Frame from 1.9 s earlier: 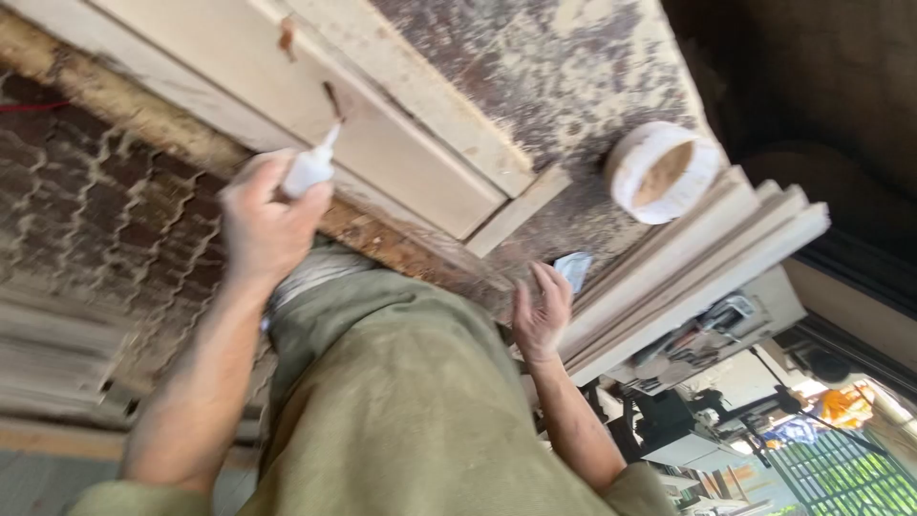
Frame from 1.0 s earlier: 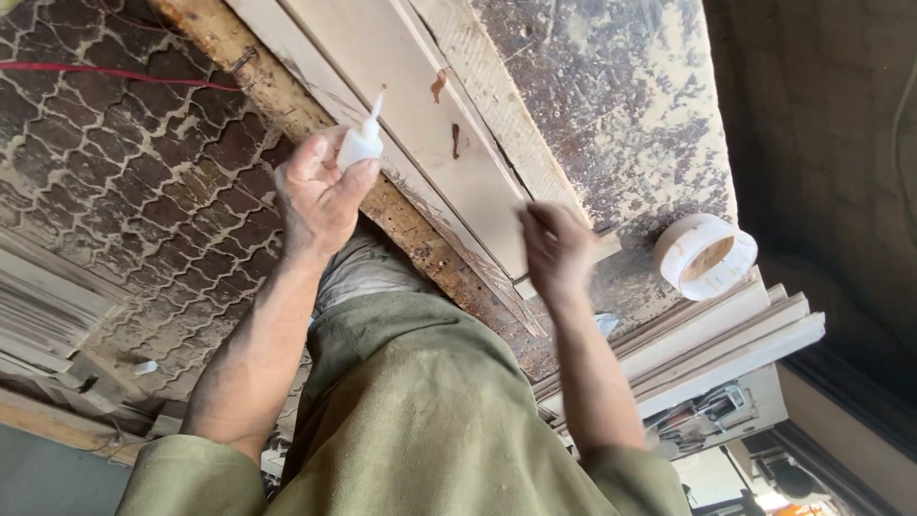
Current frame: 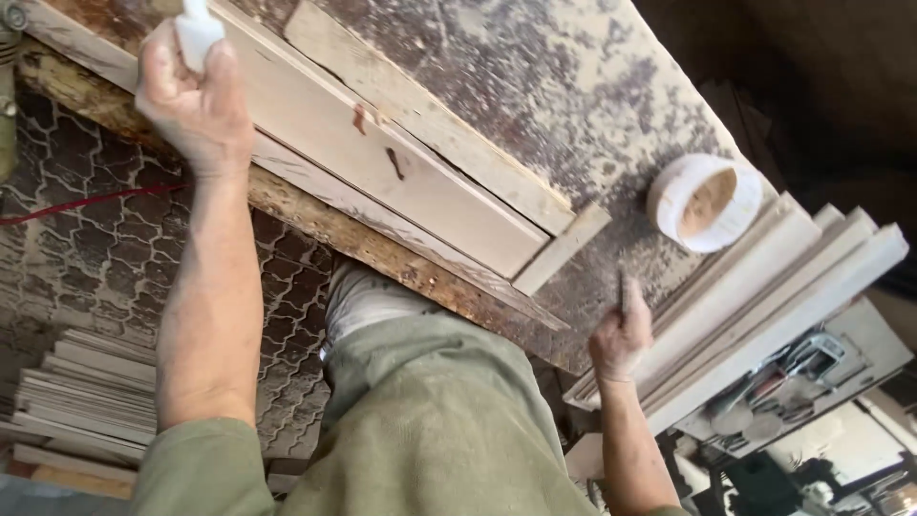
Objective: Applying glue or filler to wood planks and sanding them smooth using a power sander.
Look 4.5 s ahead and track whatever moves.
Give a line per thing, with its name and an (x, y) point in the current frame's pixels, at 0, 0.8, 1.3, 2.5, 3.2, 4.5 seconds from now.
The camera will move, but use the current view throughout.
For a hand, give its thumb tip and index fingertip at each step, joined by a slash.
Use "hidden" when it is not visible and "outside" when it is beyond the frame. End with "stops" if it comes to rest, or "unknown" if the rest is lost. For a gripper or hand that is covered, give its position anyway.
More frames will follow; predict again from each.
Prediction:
small white glue bottle: (199, 36) outside outside (310, 146) (329, 161) (222, 126)
folded light blue sandpaper: (622, 291) (369, 116) (313, 91) (364, 146) (455, 236) (292, 104)
left hand: (211, 35)/(205, 19) (245, 9)/(213, 5) (242, 10)/(228, 22) (344, 190)/(332, 190) (359, 197)/(346, 208) (257, 164)/(252, 158)
right hand: (623, 299)/(625, 273) (395, 143)/(385, 115) (346, 124)/(333, 93) (384, 183)/(370, 148) (456, 275)/(458, 238) (325, 129)/(310, 112)

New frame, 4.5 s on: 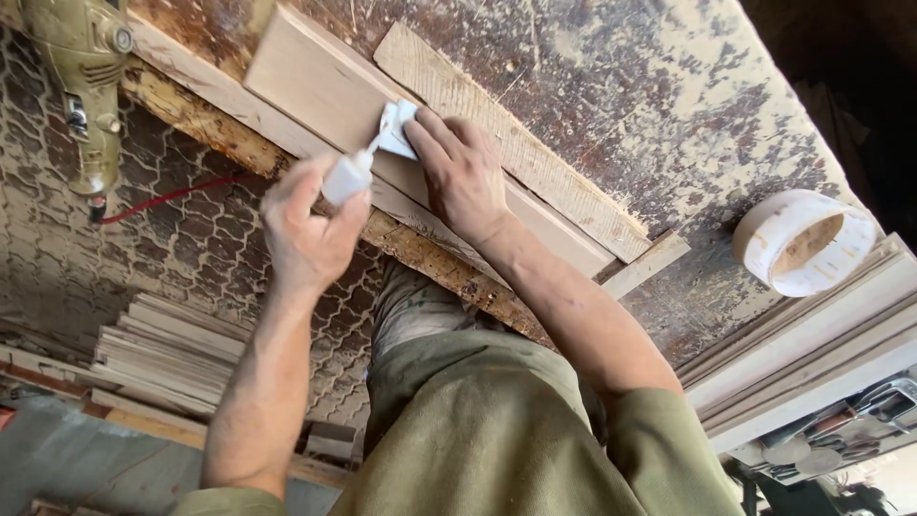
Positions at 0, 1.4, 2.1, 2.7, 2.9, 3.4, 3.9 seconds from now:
small white glue bottle: (348, 176) (514, 270) (690, 345) (690, 360) stops
folded light blue sandpaper: (400, 129) (636, 317) (726, 336) stops
power sander with yellow disc: (86, 72) (86, 72) (86, 72) outside outside (160, 276) (238, 267)
left hand: (356, 181)/(351, 174) (496, 284)/(500, 264) (287, 189)/(264, 200) (62, 12)/outside outside/(68, 131) (220, 302)/(175, 268) (296, 300)/(235, 258)
right hand: (422, 145)/(408, 126) (629, 326)/(623, 309) (668, 328)/(704, 333) (385, 341)/(409, 299) (148, 376)/(173, 285) (283, 349)/(301, 309) (313, 351)/(327, 290)

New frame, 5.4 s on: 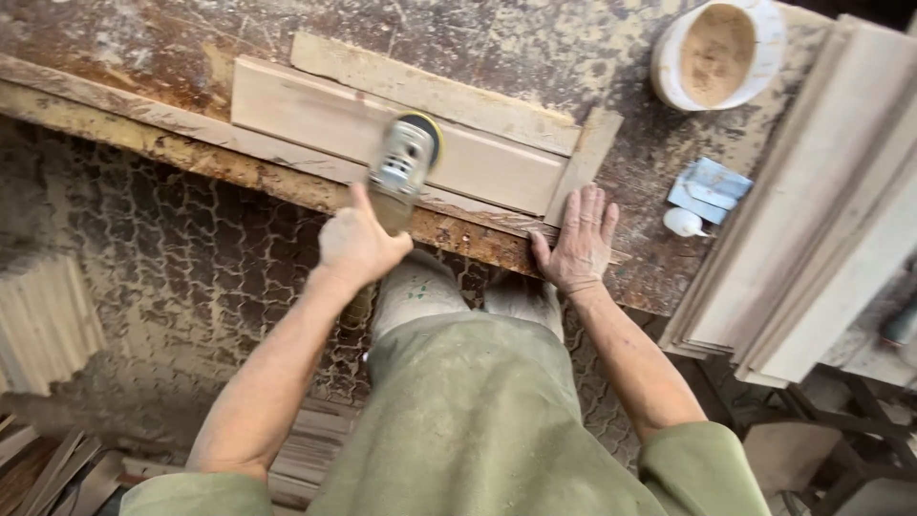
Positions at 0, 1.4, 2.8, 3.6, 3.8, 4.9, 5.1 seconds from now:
power sander with yellow disc: (391, 198) (467, 222) (233, 194) (352, 231) (215, 215) (312, 208) (315, 204)
left hand: (405, 234)/(360, 190) (482, 257)/(449, 220) (279, 223)/(226, 197) (373, 266)/(340, 231) (264, 243)/(223, 228) (345, 248)/(303, 232) (346, 246)/(306, 231)
right hand: (532, 232)/(574, 191) (585, 196)/(599, 172) (538, 177)/(610, 116) (531, 163)/(602, 100) (478, 176)/(488, 138) (454, 186)/(464, 183) (449, 184)/(462, 182)

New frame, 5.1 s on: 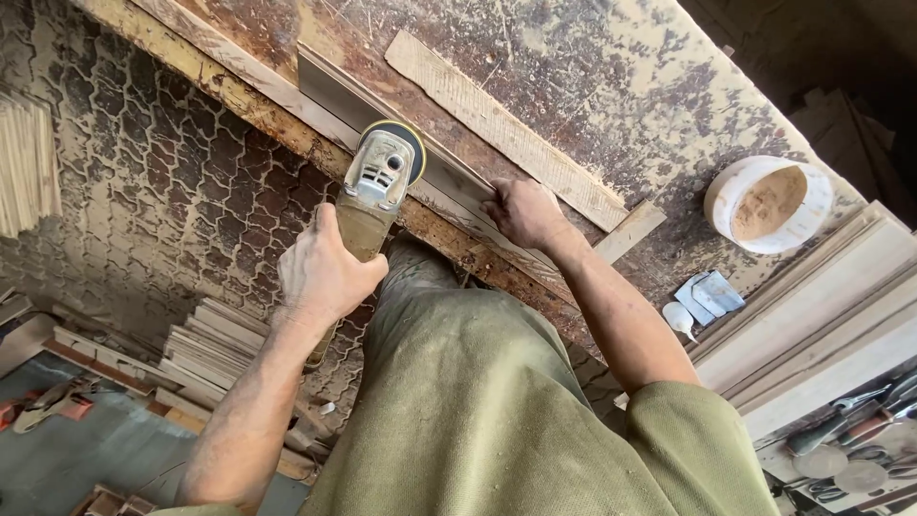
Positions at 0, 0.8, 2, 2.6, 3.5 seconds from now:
power sander with yellow disc: (365, 219) (318, 298) (376, 237) (367, 255) (345, 295)
wood plank with dark knots: (434, 161) (469, 180) (458, 158) (459, 143) (453, 144)
left hand: (377, 258)/(338, 227) (354, 328)/(289, 293) (381, 263)/(348, 232) (377, 283)/(349, 257) (357, 329)/(317, 292)
right hand: (484, 210)/(495, 209) (518, 174)/(511, 164) (456, 273)/(459, 283) (454, 274)/(458, 281) (467, 257)/(479, 268)

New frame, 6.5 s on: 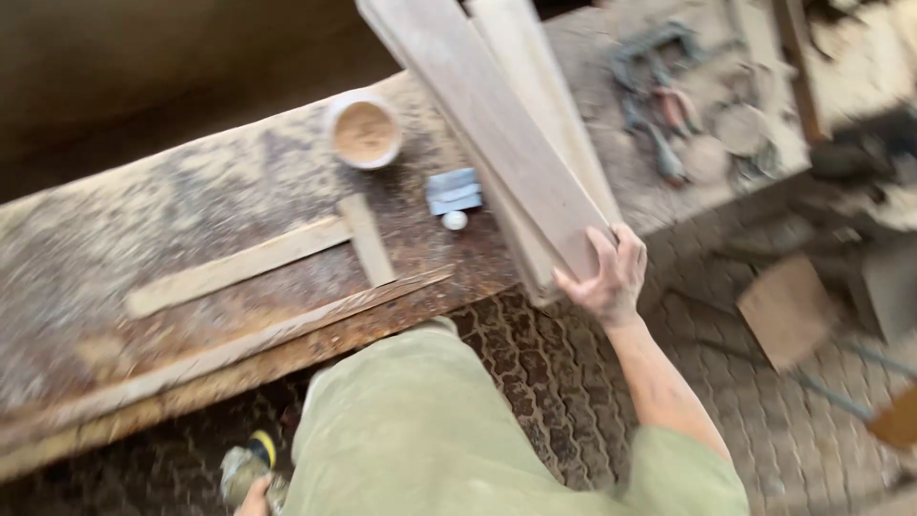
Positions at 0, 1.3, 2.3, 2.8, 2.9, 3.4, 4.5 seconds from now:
power sander with yellow disc: (249, 484) (86, 473) (86, 412) (318, 310) (345, 299) (329, 306) (295, 337)
plain pale wood plank: (487, 122) (212, 307) (184, 324) stops
left hand: (266, 476)/(263, 491) (124, 477)/(85, 484) (115, 421)/(66, 429) (334, 339)/(291, 326) (355, 326)/(317, 315) (334, 343)/(304, 323) (307, 371)/(274, 354)
right hand: (549, 258)/(586, 226) (349, 280)/(323, 259) (338, 298)/(323, 277) (392, 314)/(387, 294) (392, 311)/(388, 292) (384, 288)/(382, 260) (346, 248)/(370, 204)

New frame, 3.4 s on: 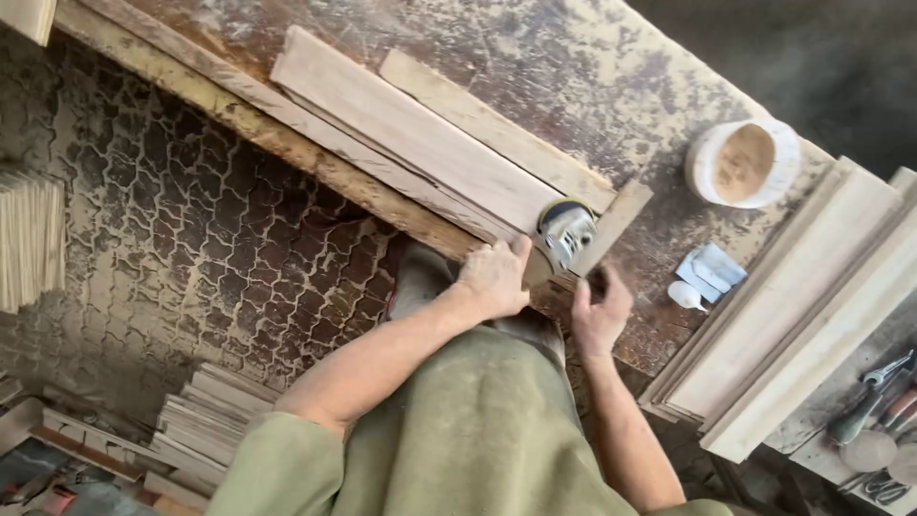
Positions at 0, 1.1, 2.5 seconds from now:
power sander with yellow disc: (545, 258) (490, 247) (302, 175)
left hand: (520, 288)/(509, 245) (472, 279)/(458, 238) (307, 209)/(272, 176)
right hand: (579, 280)/(605, 263) (581, 217)/(634, 207) (592, 204)/(657, 178)

